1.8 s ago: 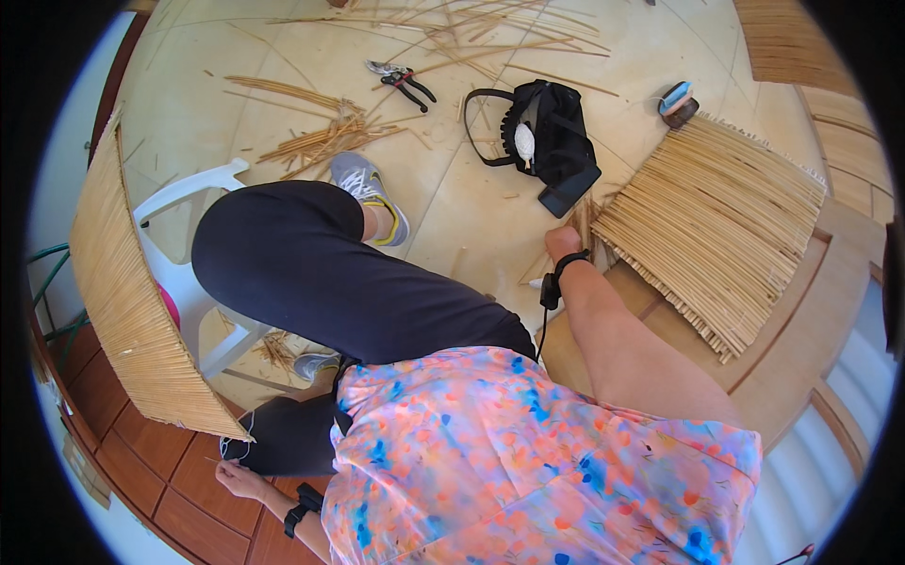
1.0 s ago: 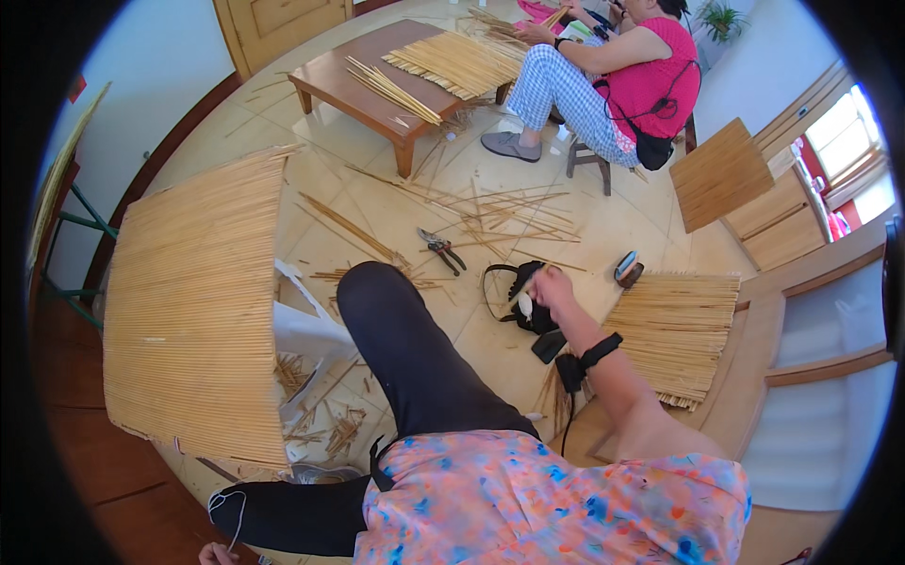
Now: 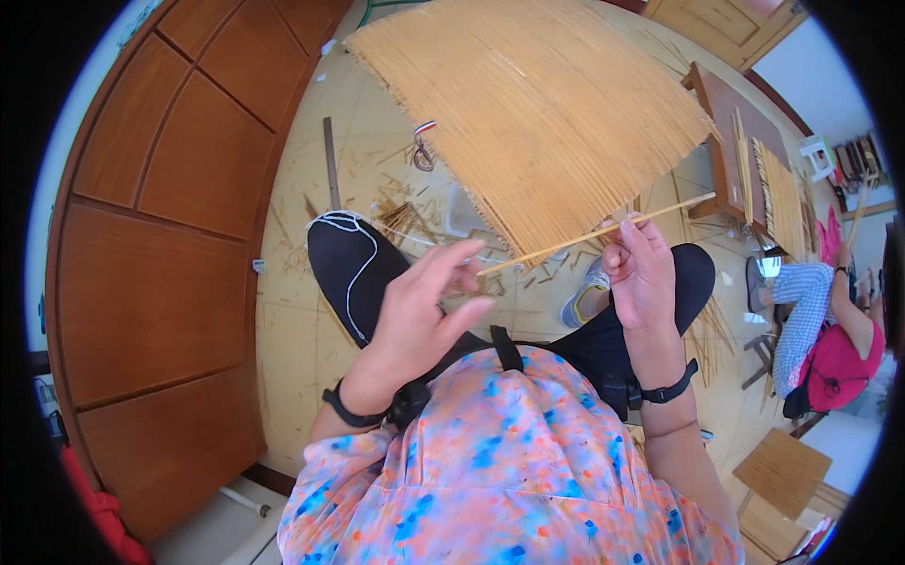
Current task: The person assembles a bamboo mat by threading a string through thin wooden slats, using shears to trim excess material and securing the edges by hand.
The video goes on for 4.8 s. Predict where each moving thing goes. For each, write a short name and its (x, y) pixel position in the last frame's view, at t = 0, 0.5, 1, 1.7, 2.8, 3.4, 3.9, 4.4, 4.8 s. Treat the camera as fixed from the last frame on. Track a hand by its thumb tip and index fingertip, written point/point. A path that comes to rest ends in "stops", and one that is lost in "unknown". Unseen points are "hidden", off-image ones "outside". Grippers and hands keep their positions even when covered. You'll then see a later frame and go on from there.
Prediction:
thin wooden stick: (597, 233) (563, 275) (582, 294) (590, 290) (621, 293) (546, 271) (519, 272) (497, 270) (512, 290)
small metal thread snips: hidden hidden hidden hidden hidden (352, 323) (353, 324) (343, 327) (255, 273)
left hand: (475, 298)/(477, 252) (464, 291)/(466, 290) (461, 264)/(461, 285) (461, 254)/(464, 274) (320, 317)/(304, 312) (365, 344)/(364, 344) (368, 328)/(367, 332) (349, 335)/(346, 335) (255, 282)/(256, 269)
right hand: (631, 221)/(628, 223) (589, 288)/(598, 278) (558, 299)/(559, 288) (561, 290)/(561, 278) (565, 276)/(579, 275) (554, 278)/(566, 283) (519, 281)/(535, 286) (510, 280)/(515, 290) (529, 303)/(529, 309)

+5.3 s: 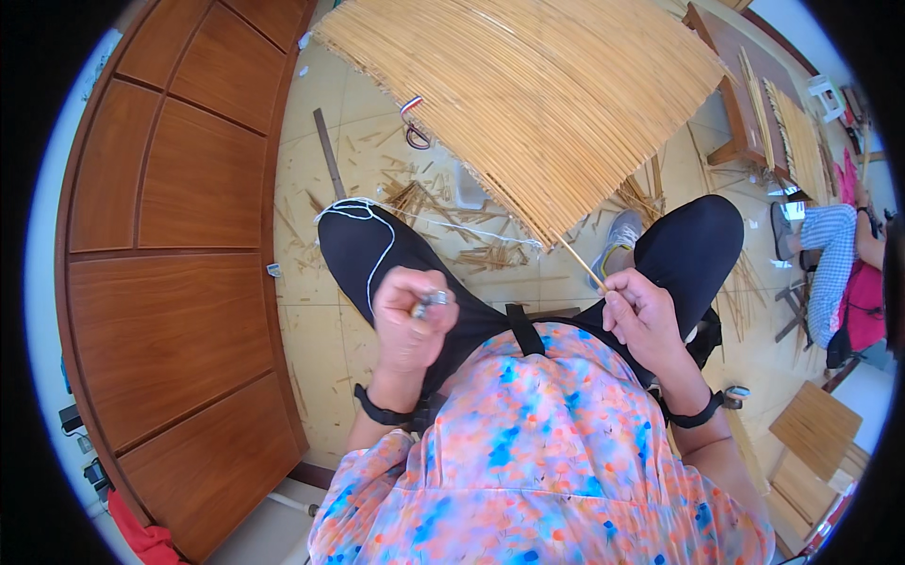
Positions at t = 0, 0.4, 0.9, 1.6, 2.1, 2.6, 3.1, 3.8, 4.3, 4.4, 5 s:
thin wooden stick: (594, 277) (588, 285) (584, 282) (577, 289) (574, 288) (570, 289) (568, 292) (571, 297) stops
small metal thread snips: (428, 302) (506, 274) (516, 266) (515, 260) (510, 262) (506, 263) (503, 267) (501, 276) (494, 280) (486, 283) (501, 281)
left hand: (416, 315)/(424, 286) (501, 287)/(500, 275) (519, 279)/(521, 253) (521, 274)/(520, 248) (516, 273)/(514, 251) (510, 274)/(511, 255) (506, 278)/(504, 258) (507, 287)/(508, 263) (503, 290)/(501, 262) (495, 291)/(493, 262) (516, 296)/(514, 261)
right hand: (606, 297)/(605, 295) (606, 307)/(603, 297) (604, 307)/(599, 293) (597, 311)/(591, 297) (592, 308)/(588, 296) (588, 308)/(585, 296) (588, 311)/(583, 298) (591, 313)/(584, 300) (597, 304)/(592, 293) (600, 306)/(594, 296) (596, 308)/(583, 312)

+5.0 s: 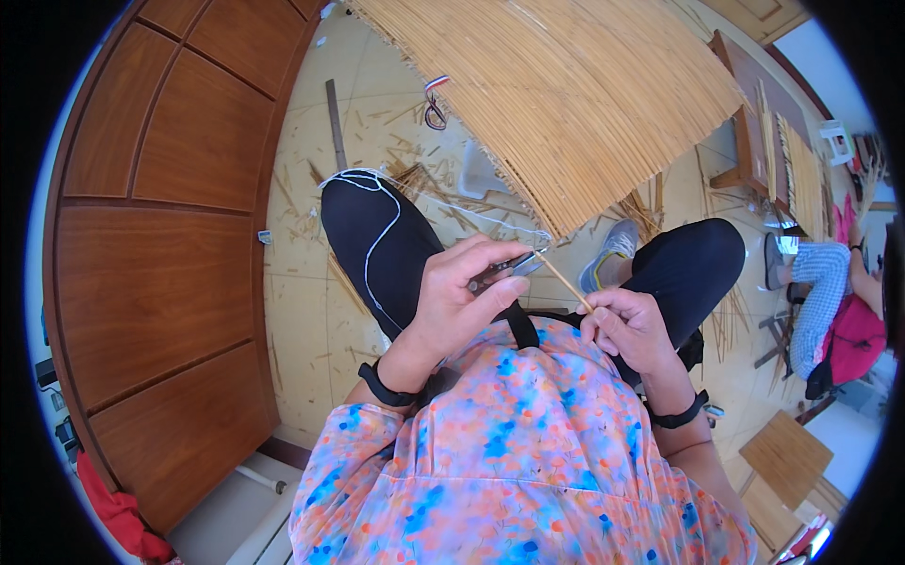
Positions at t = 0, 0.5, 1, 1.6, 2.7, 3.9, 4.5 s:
thin wooden stick: (577, 294) (576, 303) (577, 305) (575, 304) (566, 302) (571, 263) (572, 260)
small metal thread snips: (511, 267) (514, 270) (516, 271) (513, 272) (485, 273) (481, 190) (489, 181)
left hand: (522, 285)/(523, 250) (525, 287)/(527, 252) (525, 290)/(528, 255) (520, 284)/(526, 258) (520, 280)/(522, 276) (503, 189)/(508, 187) (515, 185)/(512, 189)
right hand: (596, 308)/(581, 310) (593, 314)/(578, 314) (593, 314)/(579, 313) (589, 315)/(576, 315) (584, 316)/(580, 306) (589, 288)/(593, 294) (588, 285)/(593, 291)

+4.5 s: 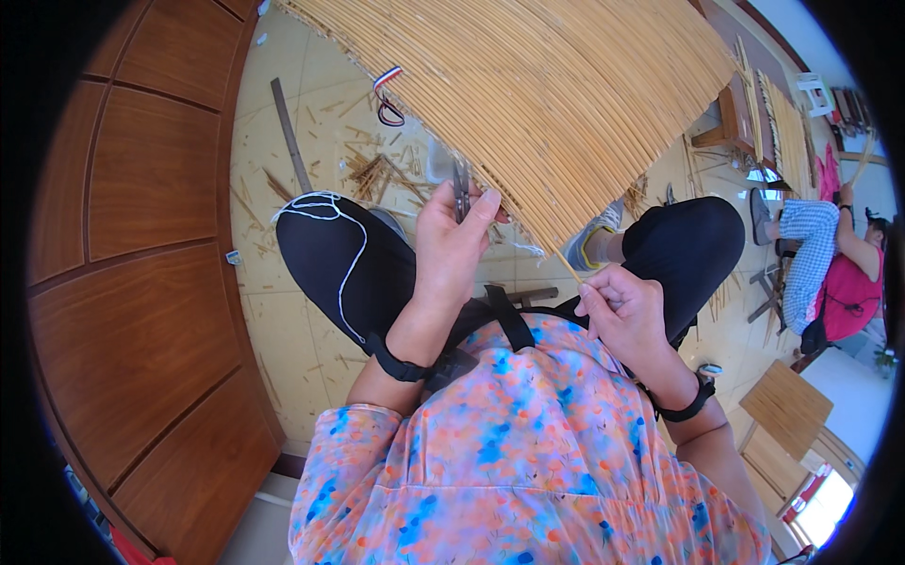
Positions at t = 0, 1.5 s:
left hand: (492, 191)/(489, 194) (501, 180)/(505, 185)
right hand: (582, 290)/(588, 295) (575, 257)/(571, 268)

